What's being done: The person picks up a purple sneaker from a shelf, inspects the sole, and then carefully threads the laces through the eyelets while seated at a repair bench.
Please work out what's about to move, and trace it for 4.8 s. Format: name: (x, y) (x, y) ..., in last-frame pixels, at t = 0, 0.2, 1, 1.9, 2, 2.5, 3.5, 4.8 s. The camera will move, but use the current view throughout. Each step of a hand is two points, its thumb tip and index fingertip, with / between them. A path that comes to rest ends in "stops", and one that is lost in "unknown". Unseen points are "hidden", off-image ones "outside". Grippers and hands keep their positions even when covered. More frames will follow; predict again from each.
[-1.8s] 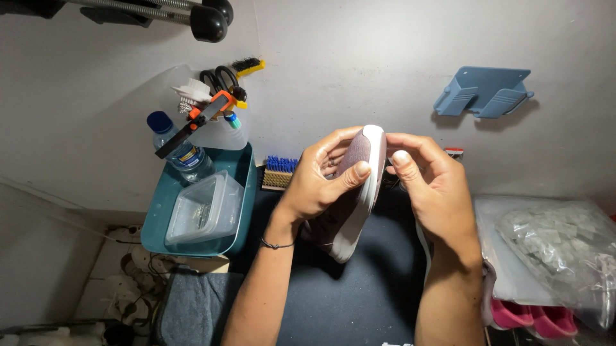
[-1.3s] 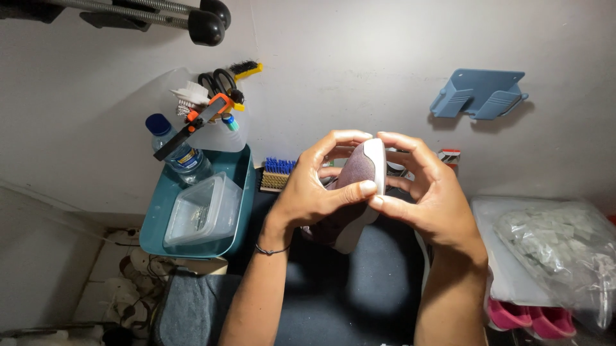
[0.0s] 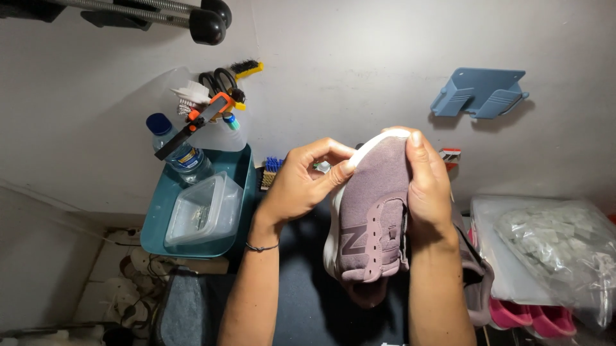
purple sneaker with white sole: (371, 213) (369, 217) (358, 209) (373, 209) (373, 209) (371, 211) (369, 187) (357, 191)
left hand: (359, 165)/(361, 157) (359, 170)/(363, 160) (356, 151)/(371, 150) (368, 174)/(361, 155) (368, 175)/(359, 156) (361, 178)/(360, 157) (362, 181)/(360, 133) (336, 142)/(353, 157)
right hand: (414, 135)/(386, 132) (413, 133)/(383, 131) (416, 135)/(398, 115) (418, 153)/(398, 107) (416, 155)/(394, 107) (410, 155)/(395, 113) (388, 145)/(391, 117) (419, 143)/(406, 122)

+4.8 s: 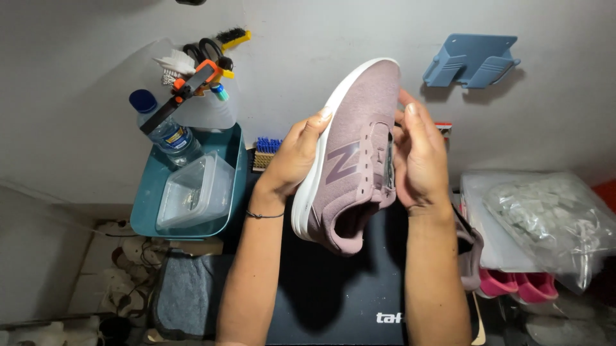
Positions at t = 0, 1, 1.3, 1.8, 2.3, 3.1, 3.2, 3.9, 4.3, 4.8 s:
purple sneaker with white sole: (350, 161) (357, 162) (345, 171) (333, 171) (331, 171) (342, 125) (345, 128) (355, 136) (359, 172) (339, 210)
left hand: (328, 111)/(345, 127) (314, 133)/(325, 117) (313, 145)/(305, 113) (327, 148)/(299, 111) (351, 190)/(331, 146) (336, 144)/(333, 105) (330, 141)/(341, 97) (336, 152)/(354, 97) (338, 182)/(358, 136) (322, 182)/(343, 171)
right hand: (412, 108)/(398, 89) (377, 192)/(349, 189) (370, 190)/(347, 181) (384, 202)/(376, 177) (367, 206)/(362, 187) (472, 34)/outside outside unknown

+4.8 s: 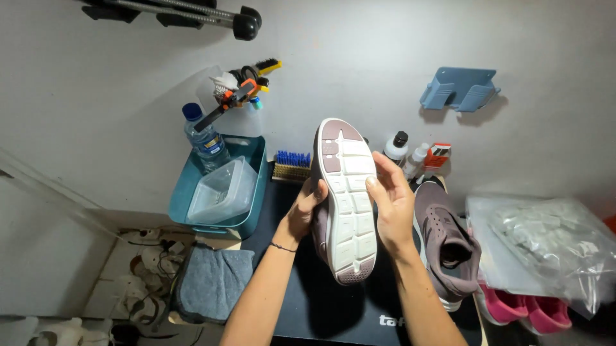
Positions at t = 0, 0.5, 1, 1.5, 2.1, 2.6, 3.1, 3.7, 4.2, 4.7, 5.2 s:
purple sneaker with white sole: (345, 200) (331, 186) (325, 184) (334, 195) (337, 192) (338, 193) (352, 186) (367, 214) (362, 222) (362, 230) (361, 229)
left hand: (331, 172)/(349, 168) (328, 177)/(326, 158) (323, 179)/(308, 156) (327, 184)/(318, 162) (313, 171)/(313, 167) (313, 170)/(320, 169) (286, 183)/(319, 164) (336, 191)/(334, 207) (356, 218)/(350, 196) (352, 234)/(352, 197) (352, 231)/(357, 194)
right hand: (368, 178)/(374, 154) (369, 211)/(365, 197) (343, 238)/(357, 187) (381, 209)/(383, 187) (402, 194)/(381, 183) (409, 197)/(385, 180) (404, 202)/(401, 183) (421, 192)/(406, 183) (392, 191)/(380, 187) (386, 215)/(385, 195) (396, 216)/(385, 209)

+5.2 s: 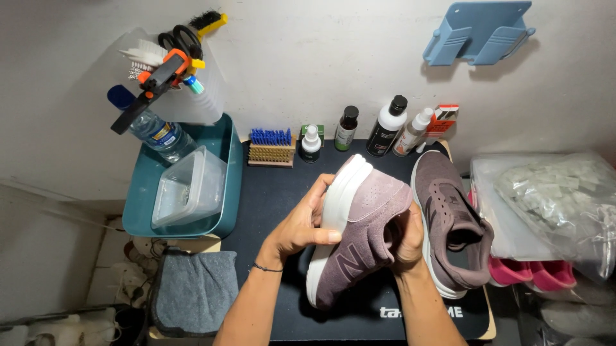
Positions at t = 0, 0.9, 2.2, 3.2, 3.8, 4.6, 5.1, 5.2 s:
purple sneaker with white sole: (354, 229) (333, 229) (327, 228) (336, 230) (350, 245) (343, 238) stops
left hand: (342, 239)/(347, 185) (320, 186)/(336, 165) (293, 190)/(310, 150) (293, 196)/(312, 157) (341, 219)/(317, 153) (334, 213)/(321, 180) (333, 209)/(328, 177) (332, 210)/(328, 179)
right hand: (395, 208)/(382, 199) (367, 210)/(348, 189) (350, 236)/(355, 187) (368, 196)/(337, 188) (355, 190)/(325, 184) stops

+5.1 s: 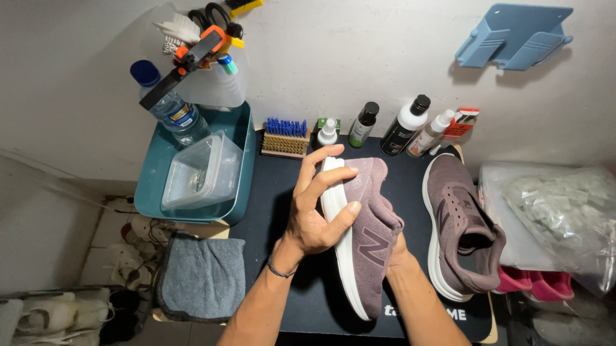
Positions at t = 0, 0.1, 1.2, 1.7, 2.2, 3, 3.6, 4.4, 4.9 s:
purple sneaker with white sole: (363, 235) (363, 235) (362, 234) (359, 234) (357, 235) (328, 193) (346, 205) (352, 234) (353, 238)
left hand: (358, 204)/(356, 171) (358, 205)/(355, 174) (356, 198)/(341, 148) (347, 189)/(334, 144) (334, 178)/(332, 144) (270, 170)/(275, 145) (281, 210)/(278, 223) (358, 269)/(339, 224) (364, 262)/(346, 234)
right hand: (372, 189)/(347, 182) (371, 188)/(347, 183) (370, 186)/(350, 182) (369, 186)/(350, 183) (367, 187)/(349, 184) (371, 199)/(362, 206) (416, 180)/(403, 182) (375, 186)/(378, 170) (379, 217)/(373, 200)

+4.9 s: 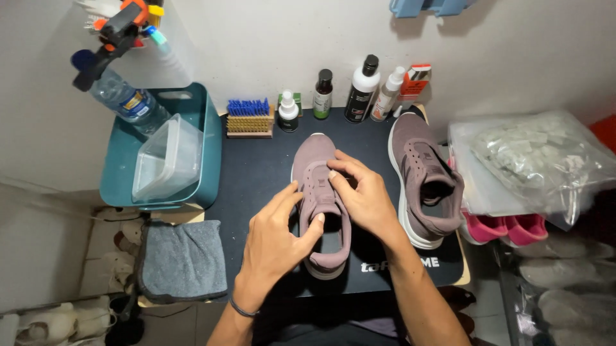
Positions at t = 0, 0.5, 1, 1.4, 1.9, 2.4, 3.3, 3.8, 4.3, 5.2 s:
bundle of purple shoelaces: hidden hidden hidden hidden (378, 148) (346, 140) (338, 138) (337, 144) (379, 140) (342, 142)
left hand: (319, 216)/(302, 194) (382, 197)/(360, 206) (381, 209)/(376, 204) (379, 210)/(376, 205) (387, 170)/(391, 103) (338, 131)/(345, 142) (319, 123)/(324, 118) (330, 138)/(334, 115) (314, 133)/(324, 121) (314, 134)/(325, 128)
right hand: (334, 175)/(328, 160) (436, 190)/(431, 196) (422, 200)/(424, 202) (425, 198)/(422, 201) (398, 139)/(396, 128) (359, 118)/(351, 109) (349, 124)/(352, 123) (339, 133)/(336, 122) (330, 150)/(326, 128) (358, 137)/(346, 135)

